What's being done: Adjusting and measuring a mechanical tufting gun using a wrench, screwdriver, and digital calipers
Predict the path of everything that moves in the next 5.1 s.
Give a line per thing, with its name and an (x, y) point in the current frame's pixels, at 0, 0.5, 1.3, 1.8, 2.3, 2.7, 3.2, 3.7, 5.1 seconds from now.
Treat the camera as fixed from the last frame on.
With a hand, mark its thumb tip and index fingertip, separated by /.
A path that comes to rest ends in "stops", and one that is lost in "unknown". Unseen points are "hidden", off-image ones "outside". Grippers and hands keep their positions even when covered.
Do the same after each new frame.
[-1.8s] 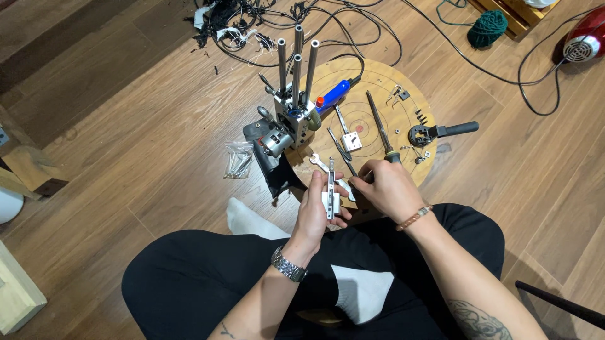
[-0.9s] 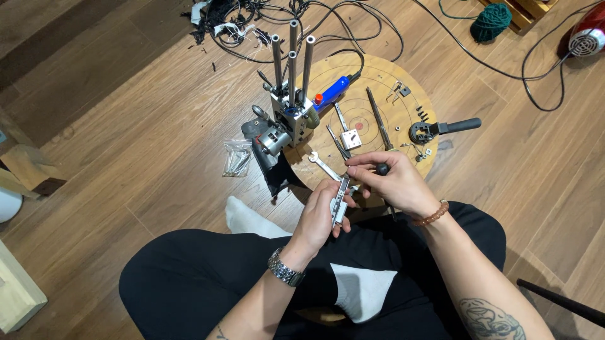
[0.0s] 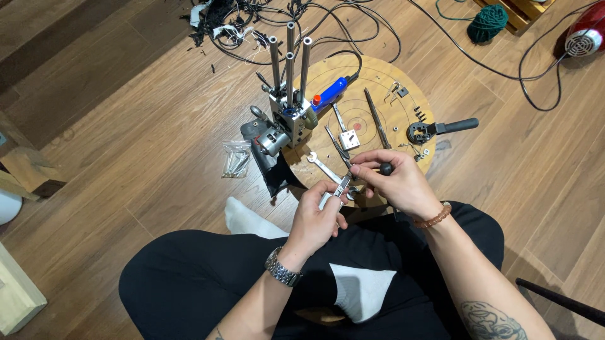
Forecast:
metal slider bar with aluminum block: (340, 191) (342, 194) (339, 191) (339, 189) (340, 190) (341, 194) (342, 197) (342, 196) (346, 206)
black-handled screwdriver: (387, 170) (393, 170) (397, 172) (402, 180) hidden hidden hidden hidden (406, 204)
right hand: (354, 170)/(353, 162) (359, 168)/(357, 159) (363, 168)/(359, 161) (373, 169)/(373, 156) (353, 199)/(349, 191) (353, 201)/(347, 195) (357, 206)/(348, 199) (356, 207)/(347, 199) (371, 207)/(364, 195)

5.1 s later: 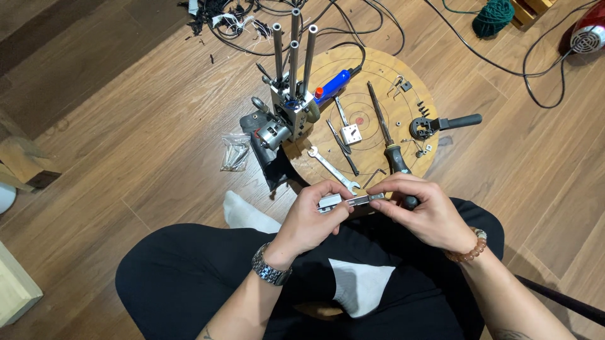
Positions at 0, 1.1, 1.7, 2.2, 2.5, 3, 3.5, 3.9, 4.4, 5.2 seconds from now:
left hand: (345, 206)/(352, 198) (343, 211)/(352, 202) (342, 212)/(351, 204) (343, 214)/(352, 203) (340, 205)/(348, 195) (337, 201)/(350, 196) (337, 203)/(351, 196) (339, 207)/(353, 198) (340, 211)/(351, 200) (331, 213)/(352, 189)
right hand: (373, 204)/(367, 191) (372, 210)/(366, 196) (373, 209)/(367, 197) (376, 212)/(370, 188) (380, 208)/(377, 181) (380, 207)/(377, 182) (371, 205)/(363, 184) (377, 205)/(372, 196) stops

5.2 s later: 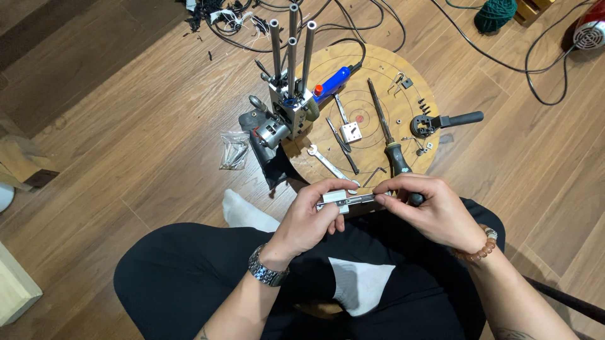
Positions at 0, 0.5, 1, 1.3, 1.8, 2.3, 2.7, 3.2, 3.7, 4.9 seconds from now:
black-handled screwdriver: (415, 199) (417, 198) (418, 199) (418, 199) (418, 200) (419, 199) (427, 196) (425, 198) (420, 200) (415, 204)
left hand: (330, 213)/(352, 189) (331, 206)/(349, 183) (334, 204)/(351, 184) (333, 203)/(350, 183) (332, 203)/(349, 183) (334, 201)/(350, 185) (332, 195)/(350, 183) (333, 195)/(351, 183) (335, 196)/(350, 184) (334, 204)/(348, 186)

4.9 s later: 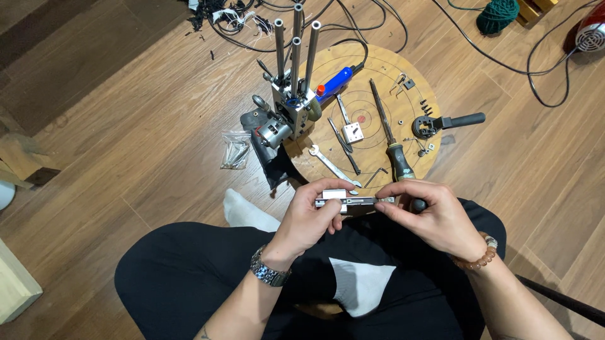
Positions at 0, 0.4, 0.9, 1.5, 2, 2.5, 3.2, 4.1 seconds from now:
right hand: (380, 207)/(376, 197) (377, 209)/(372, 196) (377, 209)/(372, 197) (375, 211)/(369, 200) (374, 214)/(370, 196) (374, 214)/(369, 201) (370, 217)/(368, 194) (368, 215)/(364, 203)

